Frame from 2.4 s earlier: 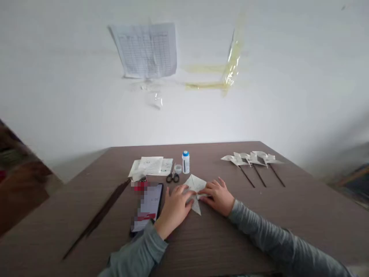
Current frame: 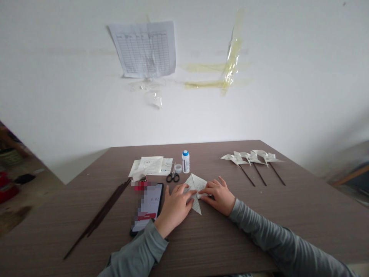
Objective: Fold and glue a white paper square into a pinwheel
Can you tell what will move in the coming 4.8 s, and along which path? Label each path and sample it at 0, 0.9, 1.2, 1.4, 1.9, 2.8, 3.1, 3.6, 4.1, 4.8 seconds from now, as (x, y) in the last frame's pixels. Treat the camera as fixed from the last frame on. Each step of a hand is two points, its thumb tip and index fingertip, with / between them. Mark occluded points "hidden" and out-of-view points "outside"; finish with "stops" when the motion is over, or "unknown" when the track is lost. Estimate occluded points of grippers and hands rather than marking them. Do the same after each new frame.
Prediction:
left hand: (188, 199)/(196, 193) (186, 198)/(190, 190) (185, 197)/(190, 188) (183, 196)/(191, 187) (185, 194)/(190, 187) (185, 195)/(191, 187) (185, 196)/(190, 190) (182, 195)/(190, 188) (174, 196)/(181, 196) (174, 197)/(181, 195)
right hand: (201, 197)/(197, 195) (204, 191)/(197, 191) (208, 186)/(199, 185) (208, 190)/(199, 190) (206, 194)/(198, 188) (205, 195)/(197, 189) (206, 196)/(199, 188) (207, 188)/(200, 184) (197, 172)/(186, 167) (195, 168)/(182, 163)

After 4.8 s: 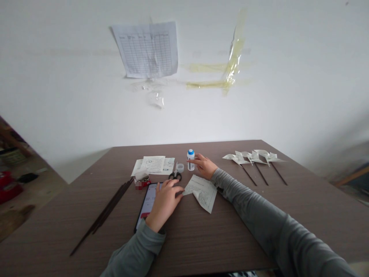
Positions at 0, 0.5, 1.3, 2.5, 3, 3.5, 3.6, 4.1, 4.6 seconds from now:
white glue bottle with blue top: (191, 160) (206, 163) (214, 171) (204, 177) (210, 172) (211, 170) (211, 169) (212, 166) (213, 166)
left hand: (178, 194)/(184, 192) (177, 194)/(185, 191) (186, 194)/(192, 189) (186, 195)/(193, 191) (186, 195)/(194, 192) (186, 195)/(194, 191) (186, 195)/(194, 191) (186, 194)/(193, 189) (187, 194)/(193, 187)
right hand: (198, 166)/(185, 161) (212, 168)/(200, 164) (207, 173)/(206, 166) (196, 184)/(205, 187) (199, 179)/(202, 179) (213, 172)/(204, 163) (214, 171)/(204, 161) (213, 170)/(206, 169) (213, 169)/(213, 172)

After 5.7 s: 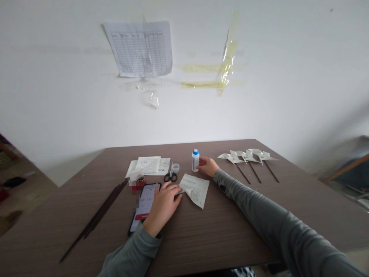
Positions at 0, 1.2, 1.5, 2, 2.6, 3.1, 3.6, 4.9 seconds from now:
white glue bottle with blue top: (195, 161) (184, 160) stops
left hand: (177, 194)/(184, 191) (177, 194)/(182, 190) (176, 194)/(182, 191) (177, 193)/(183, 190) (185, 194)/(185, 187) (184, 196)/(185, 189) stops
right hand: (194, 168)/(193, 163) (190, 168)/(188, 162) (195, 184)/(197, 183) (198, 205)/(196, 196) (197, 204)/(196, 195) (205, 194)/(196, 194) (199, 191)/(198, 196) (197, 188)/(195, 190)

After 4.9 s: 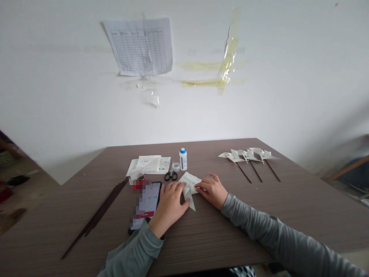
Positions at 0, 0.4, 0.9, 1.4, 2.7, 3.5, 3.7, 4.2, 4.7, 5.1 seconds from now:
left hand: (182, 198)/(186, 185) (183, 198)/(186, 185) (183, 198)/(189, 188) (184, 198)/(190, 190) (184, 199)/(190, 187) (184, 199)/(190, 191) stops
right hand: (196, 187)/(194, 189) (195, 190)/(192, 190) stops

